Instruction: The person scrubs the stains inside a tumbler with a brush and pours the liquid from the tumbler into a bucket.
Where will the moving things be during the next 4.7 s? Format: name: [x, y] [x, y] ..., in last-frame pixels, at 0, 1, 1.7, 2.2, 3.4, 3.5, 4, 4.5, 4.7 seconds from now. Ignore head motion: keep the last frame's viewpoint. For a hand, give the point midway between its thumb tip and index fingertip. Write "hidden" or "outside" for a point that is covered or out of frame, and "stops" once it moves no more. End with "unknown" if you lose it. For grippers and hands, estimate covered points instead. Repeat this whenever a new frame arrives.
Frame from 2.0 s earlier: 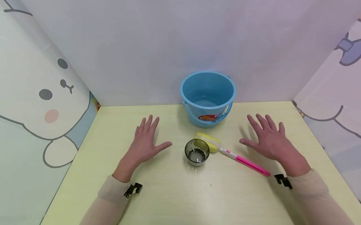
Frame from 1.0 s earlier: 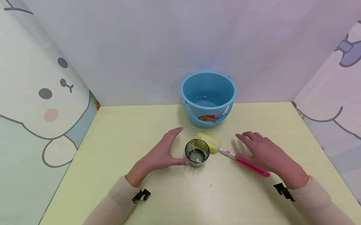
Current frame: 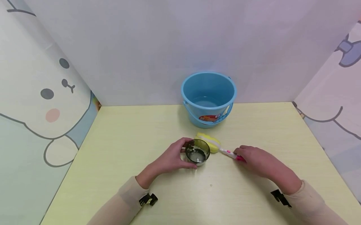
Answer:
yellow sponge brush with pink handle: [232, 154] [244, 139] [243, 131] [229, 129] [214, 132] [211, 133] [208, 130] stops
right hand: [240, 163] [252, 145] [256, 134] [243, 129] [221, 132] [219, 131] [213, 126] stops

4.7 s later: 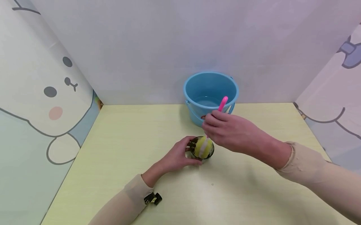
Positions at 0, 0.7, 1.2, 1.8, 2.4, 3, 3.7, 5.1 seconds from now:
yellow sponge brush with pink handle: [210, 128] [212, 131] [211, 132] [213, 128] [216, 131] [216, 130] [216, 127] [224, 129]
right hand: [216, 127] [216, 132] [215, 131] [218, 130] [220, 134] [220, 135] [217, 128] [230, 133]

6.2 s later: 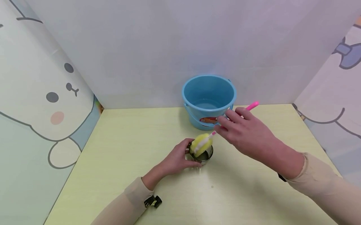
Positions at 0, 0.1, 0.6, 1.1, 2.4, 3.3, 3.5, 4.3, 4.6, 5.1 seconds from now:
yellow sponge brush with pink handle: [219, 130] [220, 129] [227, 129] [229, 132] [224, 126] [235, 132] [234, 133] [224, 133] [225, 132] [229, 134]
right hand: [227, 132] [228, 132] [236, 131] [238, 134] [231, 128] [248, 131] [246, 132] [233, 133] [234, 134] [238, 138]

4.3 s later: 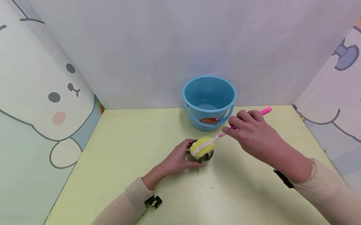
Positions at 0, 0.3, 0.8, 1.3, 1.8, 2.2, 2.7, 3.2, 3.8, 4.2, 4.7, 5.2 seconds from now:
yellow sponge brush with pink handle: [225, 133] [225, 133] [229, 134] [236, 135] [242, 139] [242, 144] [248, 143] [254, 143] [254, 147] [252, 149] [252, 151] [252, 152]
right hand: [233, 134] [234, 135] [238, 138] [244, 139] [248, 144] [249, 148] [254, 148] [261, 149] [261, 151] [259, 154] [259, 155] [258, 157]

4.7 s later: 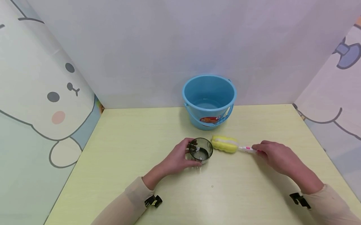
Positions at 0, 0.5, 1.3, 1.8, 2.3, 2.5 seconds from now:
right hand: [259, 154] [258, 157] [255, 137] [253, 112] [246, 95] [243, 89]

